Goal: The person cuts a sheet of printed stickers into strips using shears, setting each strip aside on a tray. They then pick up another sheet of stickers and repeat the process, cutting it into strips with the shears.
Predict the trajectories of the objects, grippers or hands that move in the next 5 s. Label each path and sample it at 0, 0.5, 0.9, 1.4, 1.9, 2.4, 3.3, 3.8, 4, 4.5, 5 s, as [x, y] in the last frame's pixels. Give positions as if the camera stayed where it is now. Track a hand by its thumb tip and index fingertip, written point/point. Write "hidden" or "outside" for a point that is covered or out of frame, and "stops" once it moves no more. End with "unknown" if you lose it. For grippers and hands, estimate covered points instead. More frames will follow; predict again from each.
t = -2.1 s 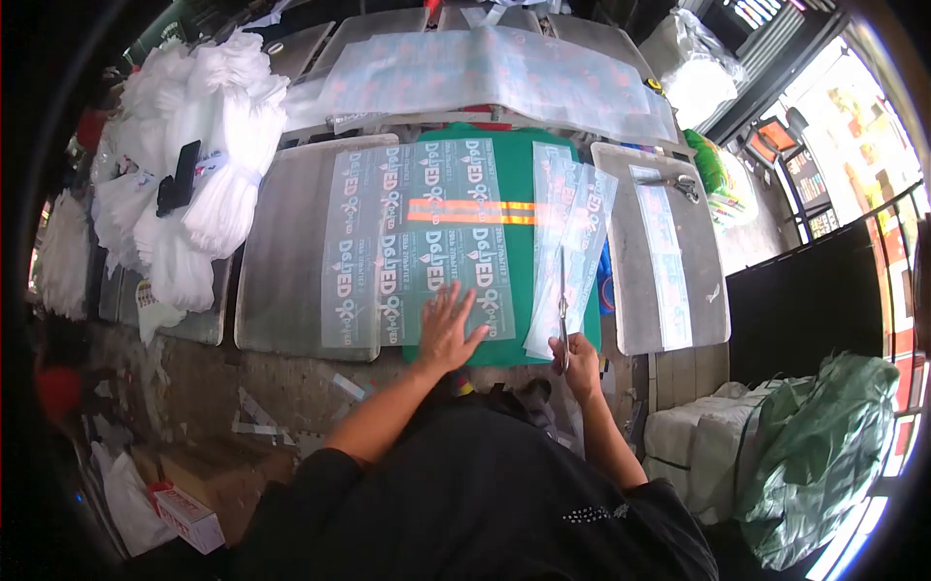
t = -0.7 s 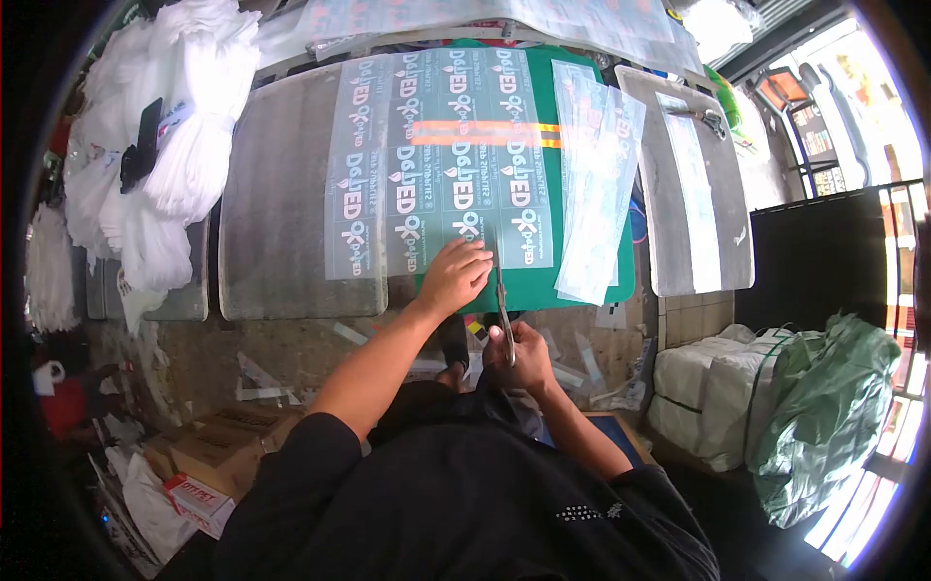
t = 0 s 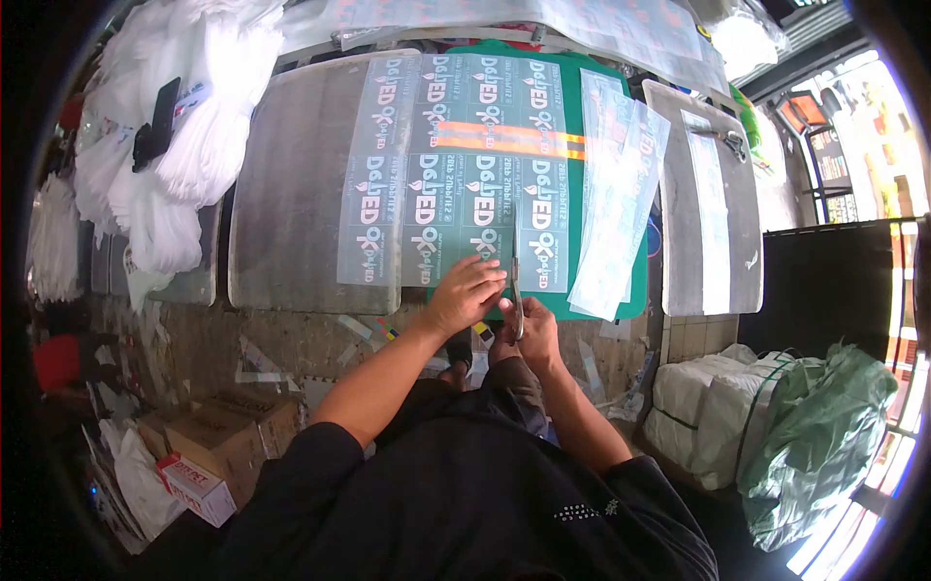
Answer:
large metal shears: [515, 288] [516, 275] [518, 261] [518, 251] [517, 232] [518, 210] [518, 145] [518, 130] [516, 124] [518, 114] [517, 102]
left hand: [499, 287]/[501, 282] [494, 292]/[500, 284] [500, 307]/[506, 282] [518, 324]/[515, 281] [519, 321]/[518, 279] [518, 322]/[521, 275] stops
right hand: [501, 295]/[507, 310] [505, 278]/[511, 298] [505, 269]/[510, 286] [504, 260]/[511, 275] [507, 239]/[511, 258] [508, 216]/[513, 237] [507, 148]/[512, 173] [508, 128]/[509, 153] [507, 124]/[508, 150] [507, 113]/[509, 138] [506, 99]/[511, 124]

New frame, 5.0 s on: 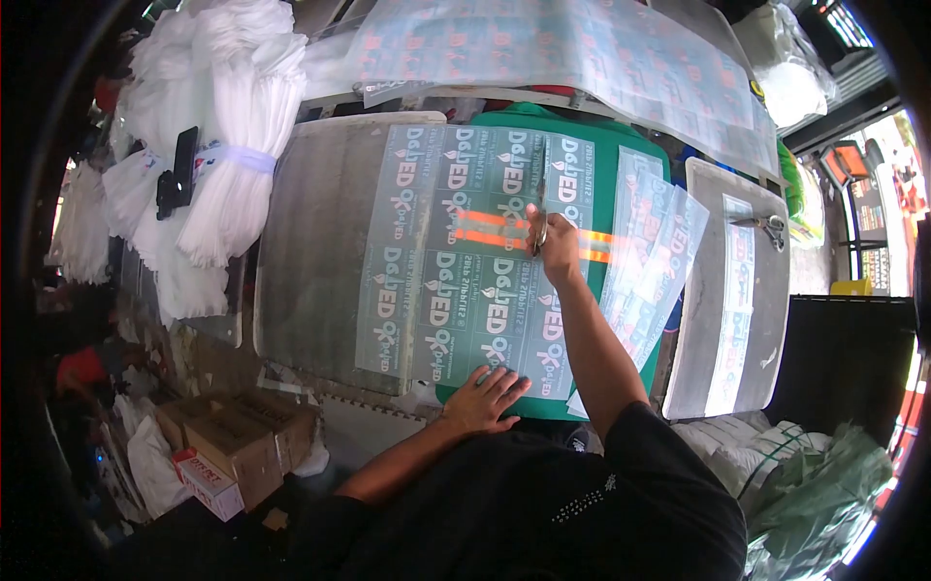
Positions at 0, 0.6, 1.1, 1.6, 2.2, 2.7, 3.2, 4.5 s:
large metal shears: [541, 202] [551, 182] [667, 415] [704, 448] [715, 425] [639, 435] [536, 464] [506, 412]
translucent printed sticker sheet: [476, 254] [475, 257] [466, 270] [466, 270] [466, 270] [513, 283] [505, 277] [500, 276]
printed sticker strip: hidden hidden [571, 259] [623, 267] [647, 314] stops
left hand: [517, 416]/[527, 378] [520, 419]/[528, 380] [555, 378]/[563, 343] [625, 386]/[641, 354] [608, 411]/[620, 373] [559, 387]/[541, 348] [498, 382]/[494, 347] [500, 373]/[496, 338]
right hand: [529, 201]/[532, 225] [535, 179]/[542, 203] [649, 428]/[644, 431] [685, 458]/[677, 459] [699, 442]/[695, 444] [620, 461]/[625, 456] [526, 490]/[539, 481] [487, 424]/[496, 429]

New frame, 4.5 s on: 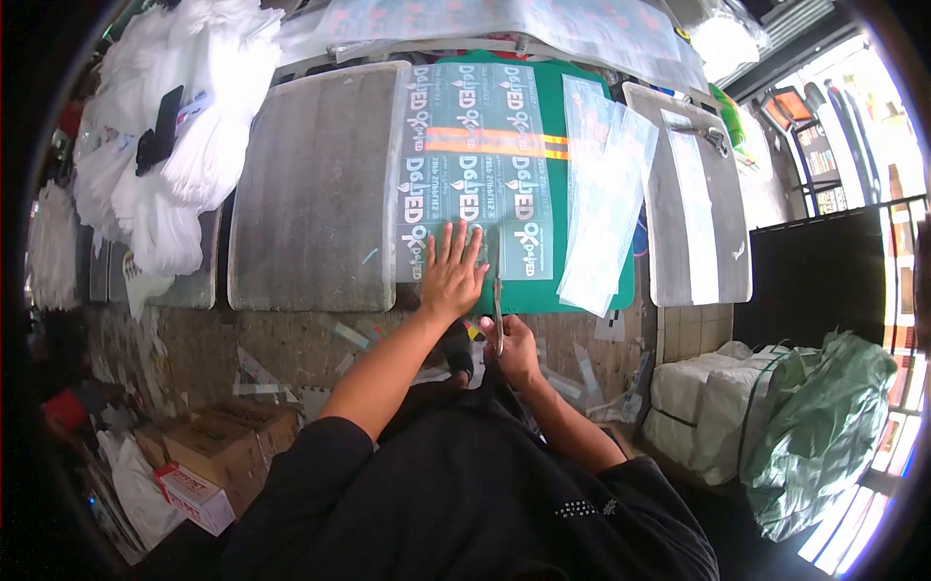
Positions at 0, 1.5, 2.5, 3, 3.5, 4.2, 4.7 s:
large metal shears: [498, 301] [505, 258] [504, 229] [502, 216] [503, 216] [501, 216] [502, 207]
left hand: [485, 262]/[476, 225] [498, 306]/[501, 270] [503, 306]/[502, 269] stops
right hand: [481, 314]/[491, 326] [493, 268]/[502, 281] [492, 237]/[498, 254] [491, 223]/[497, 240] [492, 225]/[500, 243] [492, 225]/[500, 243] [491, 214]/[499, 233]

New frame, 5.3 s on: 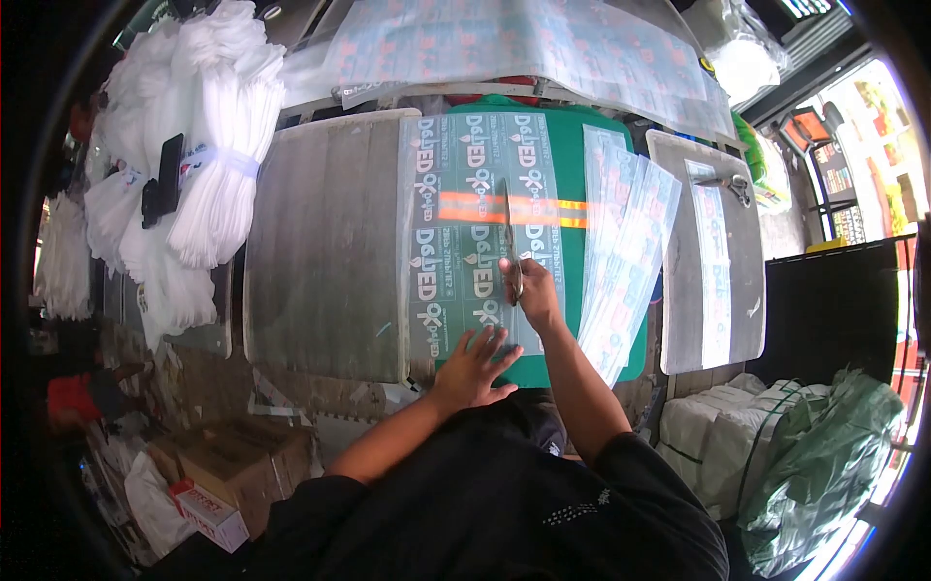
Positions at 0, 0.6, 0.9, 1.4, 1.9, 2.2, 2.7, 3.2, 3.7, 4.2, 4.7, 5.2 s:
large metal shears: [511, 248] [509, 221] [509, 208] [510, 195] [507, 186] [506, 182] [505, 171] [506, 157] [575, 193] [707, 374] [719, 348] [697, 357]
translucent printed sticker sheet: [480, 232] [479, 233] [479, 233] [480, 233] [481, 233] [481, 233] [481, 233] [481, 233] [457, 228] stops
printed sticker strip: hidden hidden hidden hidden hidden hidden hidden hidden [544, 231] [548, 214] [624, 269] [618, 269]
right hand: [501, 256]/[508, 275] [500, 228]/[505, 247] [500, 212]/[504, 231] [500, 201]/[507, 220] [499, 189]/[503, 211] [497, 184]/[502, 205] [495, 171]/[499, 193] [493, 155]/[501, 180] [559, 209]/[569, 226] [692, 382]/[683, 395] [708, 355]/[707, 368] [688, 375]/[687, 380]

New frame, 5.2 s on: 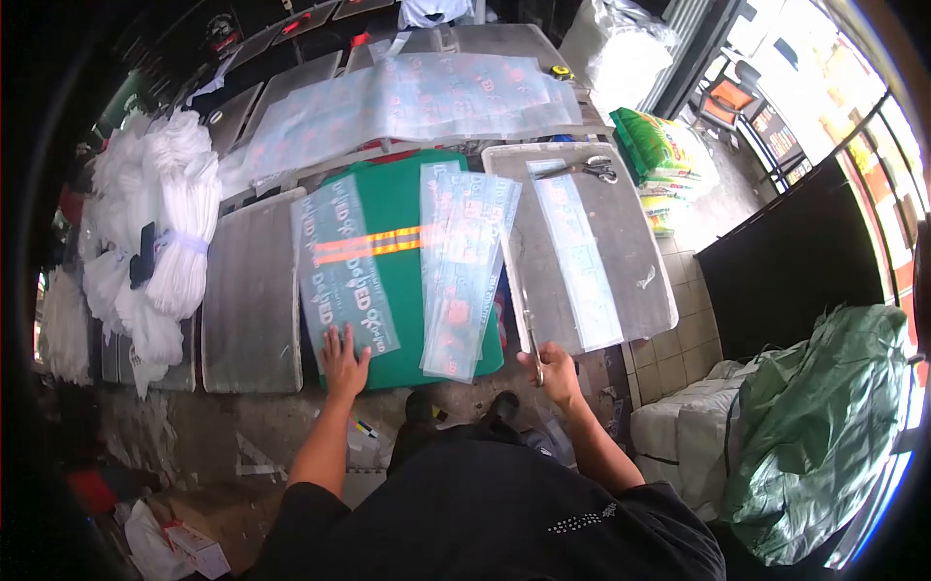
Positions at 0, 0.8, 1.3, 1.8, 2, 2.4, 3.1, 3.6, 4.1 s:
large metal shears: [532, 331] [402, 424] [384, 395] [380, 381] [376, 376] [373, 366] [374, 353] [375, 350] [376, 339]
translucent printed sticker sheet: [343, 270] [387, 258] stops
left hand: [367, 347]/[346, 322] [357, 348]/[353, 324] [351, 347]/[346, 320] [359, 347]/[351, 319] [358, 348]/[350, 319] [358, 347]/[351, 319] [362, 358]/[359, 334] [382, 381]/[380, 344] [381, 382]/[380, 347]
right hand: [520, 349]/[533, 358] [395, 444]/[411, 447] [372, 407]/[386, 417] [366, 391]/[380, 403] [362, 387]/[377, 399] [359, 375]/[375, 387] [361, 363]/[379, 374] [363, 361]/[378, 371] [363, 350]/[378, 361]

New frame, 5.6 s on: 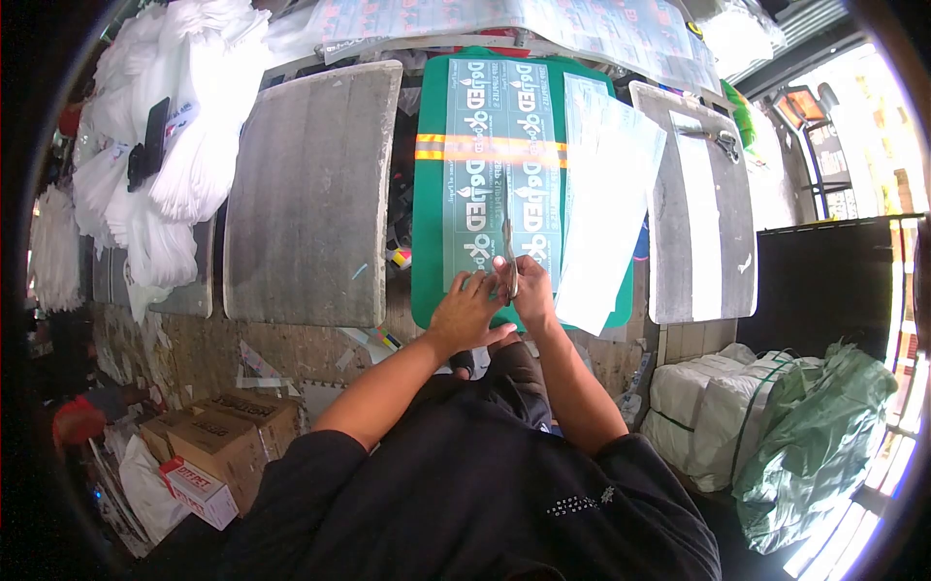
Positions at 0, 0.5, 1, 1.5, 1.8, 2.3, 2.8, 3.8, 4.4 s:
large metal shears: [509, 244] [508, 224] [507, 188] [507, 157] [506, 148] [506, 133] [505, 118] [502, 99] [510, 71]
translucent printed sticker sheet: [502, 170] [500, 168] [500, 165] [501, 162] [499, 161] [498, 160] [498, 160] [495, 159] [475, 159]
right hand: [495, 255]/[502, 270] [496, 234]/[502, 253] [493, 194]/[502, 215] [495, 160]/[501, 180] [493, 151]/[499, 170] [494, 135]/[499, 157] [493, 119]/[498, 142] [490, 95]/[496, 120] [497, 66]/[504, 91]

